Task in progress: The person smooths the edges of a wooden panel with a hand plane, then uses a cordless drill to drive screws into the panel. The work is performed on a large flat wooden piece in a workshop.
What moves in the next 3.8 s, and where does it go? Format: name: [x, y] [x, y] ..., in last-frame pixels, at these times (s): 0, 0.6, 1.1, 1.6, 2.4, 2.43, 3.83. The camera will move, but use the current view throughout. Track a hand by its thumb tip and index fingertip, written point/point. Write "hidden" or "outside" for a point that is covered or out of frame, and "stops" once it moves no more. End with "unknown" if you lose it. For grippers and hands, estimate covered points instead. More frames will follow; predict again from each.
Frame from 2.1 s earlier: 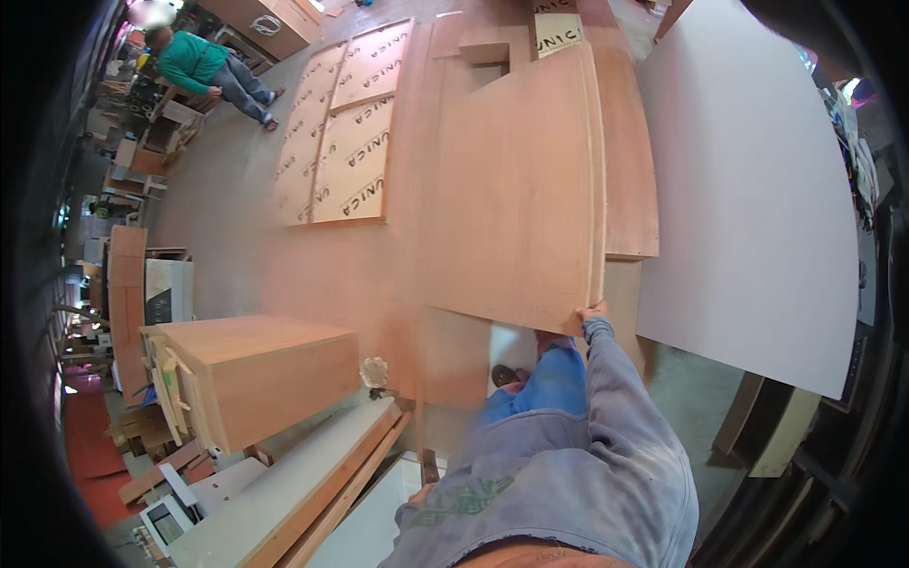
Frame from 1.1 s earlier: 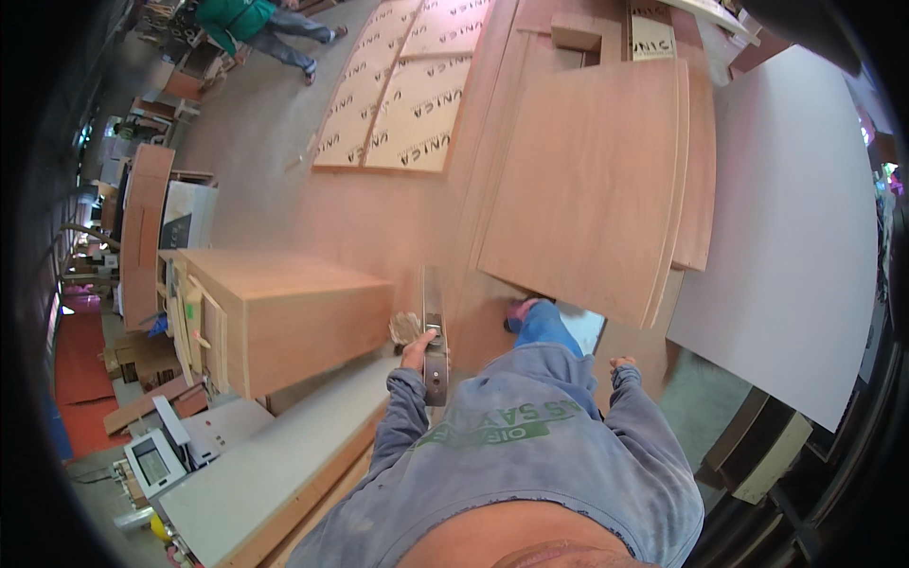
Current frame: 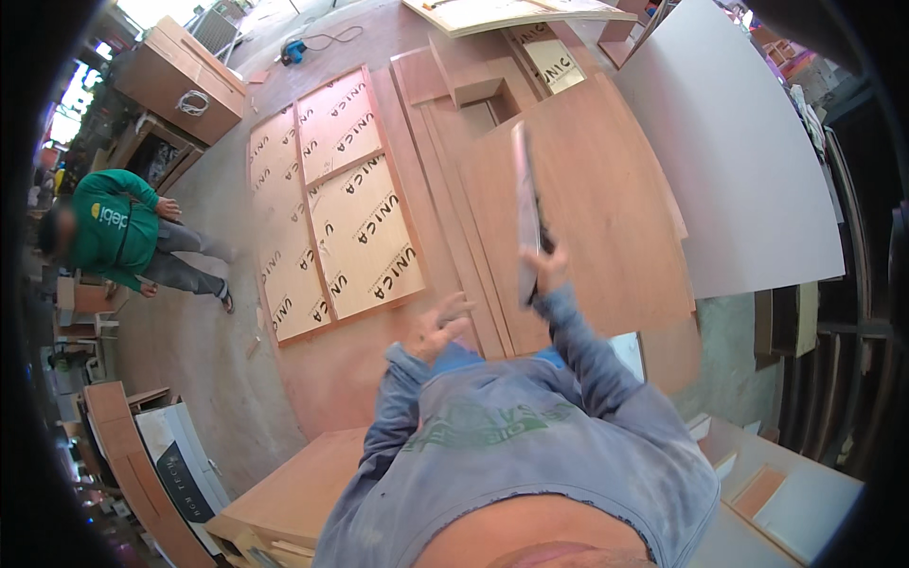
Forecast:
long metal hand plane: [528, 213] [554, 266] [574, 176] [589, 85] outside outside [562, 14]
left hand: [465, 321]/[463, 297] [413, 275]/[412, 265] [392, 144]/[385, 148] [386, 155]/[380, 164] [518, 39]/[519, 47] [521, 38]/[522, 48] [488, 41]/[490, 51]
right hand: [524, 250]/[539, 226] [550, 265]/[552, 269] [531, 280]/[532, 293] [579, 92]/[588, 99] outside outside [565, 23]/[571, 18]

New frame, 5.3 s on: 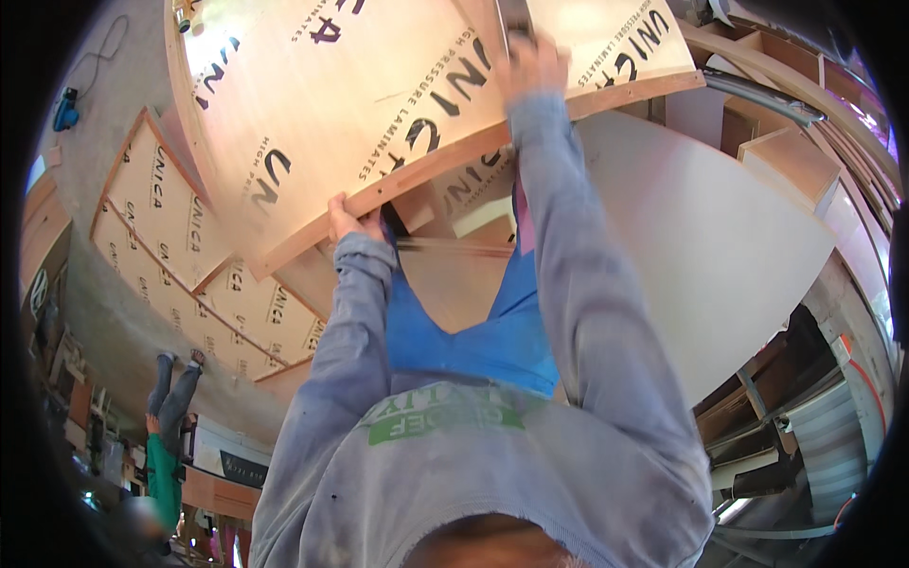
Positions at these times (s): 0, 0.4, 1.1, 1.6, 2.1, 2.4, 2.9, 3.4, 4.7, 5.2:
long metal hand plane: [516, 23] [524, 97] [529, 69] [544, 21] [554, 43] [536, 72] [526, 54] [511, 59] [524, 79] [522, 68]
right hand: [502, 70]/[511, 51] [514, 148]/[521, 129] [522, 124]/[529, 107] [532, 47]/[543, 37] [534, 84]/[547, 72] [521, 126]/[528, 111] [522, 103]/[528, 88] [509, 113]/[514, 98] [526, 124]/[533, 111] [517, 114]/[525, 101]

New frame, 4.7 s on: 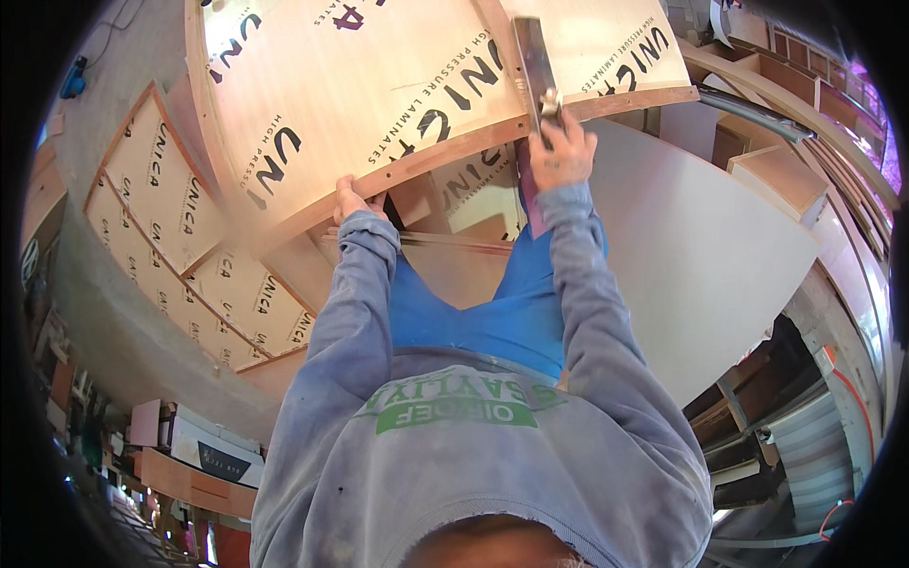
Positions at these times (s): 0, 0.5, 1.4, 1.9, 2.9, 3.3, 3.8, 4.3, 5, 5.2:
long metal hand plane: [540, 82] [538, 72] [606, 208] [602, 194] [526, 93] [520, 100] [514, 102] [509, 89] [517, 69] [518, 71]
left hand: [346, 173]/[348, 178] [343, 173]/[346, 177] [514, 104]/[520, 78] [497, 56]/[504, 49] [549, 63]/[485, 27] [522, 64]/[479, 23] [513, 62]/[472, 22] [512, 50]/[472, 10] [530, 46]/outside [525, 46]/[493, 1]
right hand: [537, 124]/[544, 112] [529, 114]/[538, 103] [612, 229]/[602, 210] [614, 221]/[600, 190] [526, 125]/[536, 114] [515, 185]/[543, 139] [521, 175]/[540, 141] [514, 160]/[520, 129] [512, 146]/[520, 121] [513, 141]/[520, 114]

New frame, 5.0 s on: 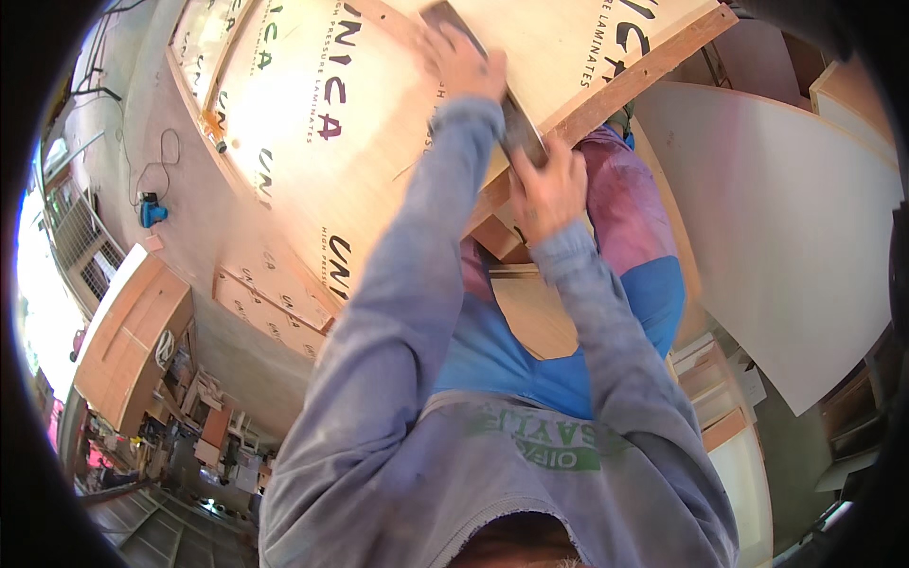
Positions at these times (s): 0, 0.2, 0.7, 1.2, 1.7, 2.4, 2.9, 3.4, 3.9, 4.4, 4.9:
long metal hand plane: [497, 97] [500, 98] [456, 48] [500, 132] [478, 107] [446, 81] [407, 51] [406, 57] [331, 123] [695, 130] [606, 124]
left hand: [504, 59]/[442, 29] [499, 60]/[440, 33] [441, 13]/[389, 2] [486, 89]/[428, 77] [467, 66]/[414, 52] [433, 34]/[382, 22] [398, 14]/[352, 13] [385, 20]/[352, 23] [314, 90]/[293, 86] [469, 79]/[445, 51] [467, 93]/[451, 63]
right hand: [529, 186]/[521, 158] [526, 182]/[515, 153] [493, 117]/[472, 88] [545, 219]/[528, 195] [523, 190]/[506, 162] [486, 149]/[465, 120] [452, 106]/[427, 84] [446, 103]/[420, 79] [376, 179]/[357, 153] [664, 222]/[699, 199] [598, 213]/[628, 187]

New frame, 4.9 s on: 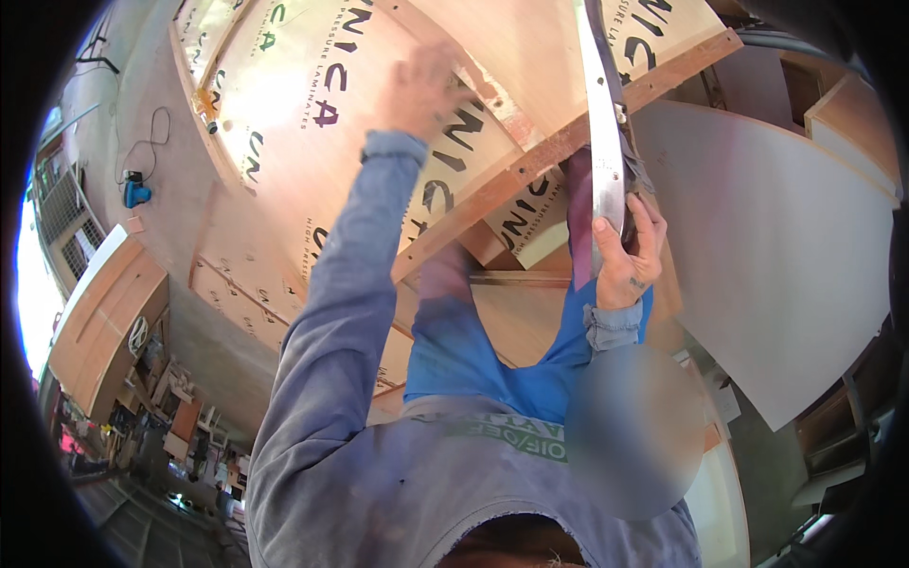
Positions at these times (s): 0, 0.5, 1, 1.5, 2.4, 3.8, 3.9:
long metal hand plane: [611, 135] [536, 148] [547, 263] [692, 314] [606, 192] [497, 92] [484, 80]
left hand: [472, 93]/[460, 61] [558, 133]/[546, 125] [553, 273]/[538, 250] [561, 254]/[564, 242] [503, 77]/[481, 52] [489, 49]/[434, 23] [478, 34]/[424, 10]
right hand: [596, 222]/[627, 198] [559, 256]/[564, 241] [569, 366]/[568, 360] [644, 374]/[660, 377] [602, 294]/[618, 291] [531, 180]/[522, 134] [524, 159]/[512, 111]

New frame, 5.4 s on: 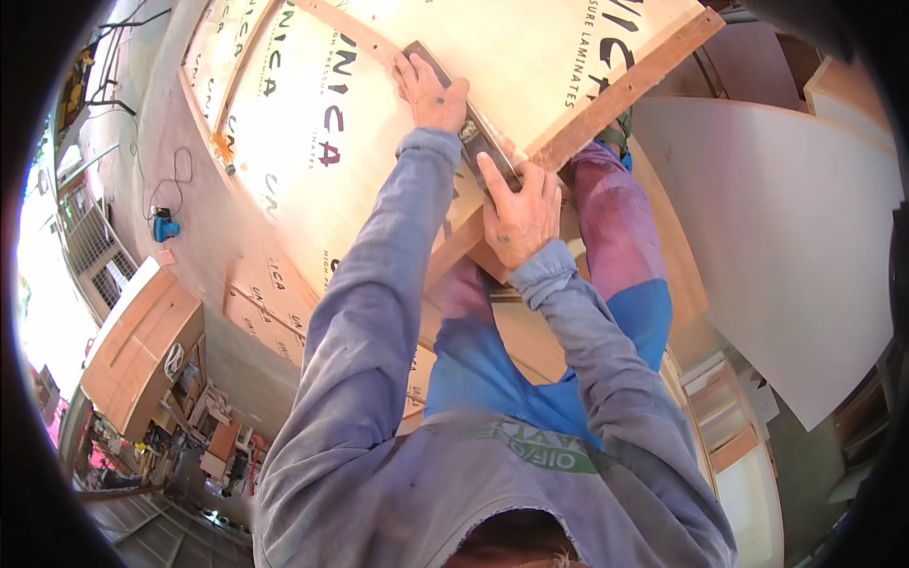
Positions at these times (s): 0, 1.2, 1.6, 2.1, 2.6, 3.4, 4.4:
long metal hand plane: [466, 125] [423, 67] [407, 175] [427, 106] [400, 58] [435, 88] [435, 61]
left hand: [464, 81]/[409, 55] [462, 76]/[452, 69] [446, 193]/[437, 189] [421, 113]/[460, 98] [393, 69]/[424, 42] [442, 95]/[455, 83] [359, 118]/[322, 120]
right hand: [495, 194]/[480, 155] [459, 138]/[448, 92] [451, 276]/[435, 245] [502, 172]/[507, 120] [432, 105]/[447, 63] [485, 153]/[496, 107] [421, 85]/[451, 47]

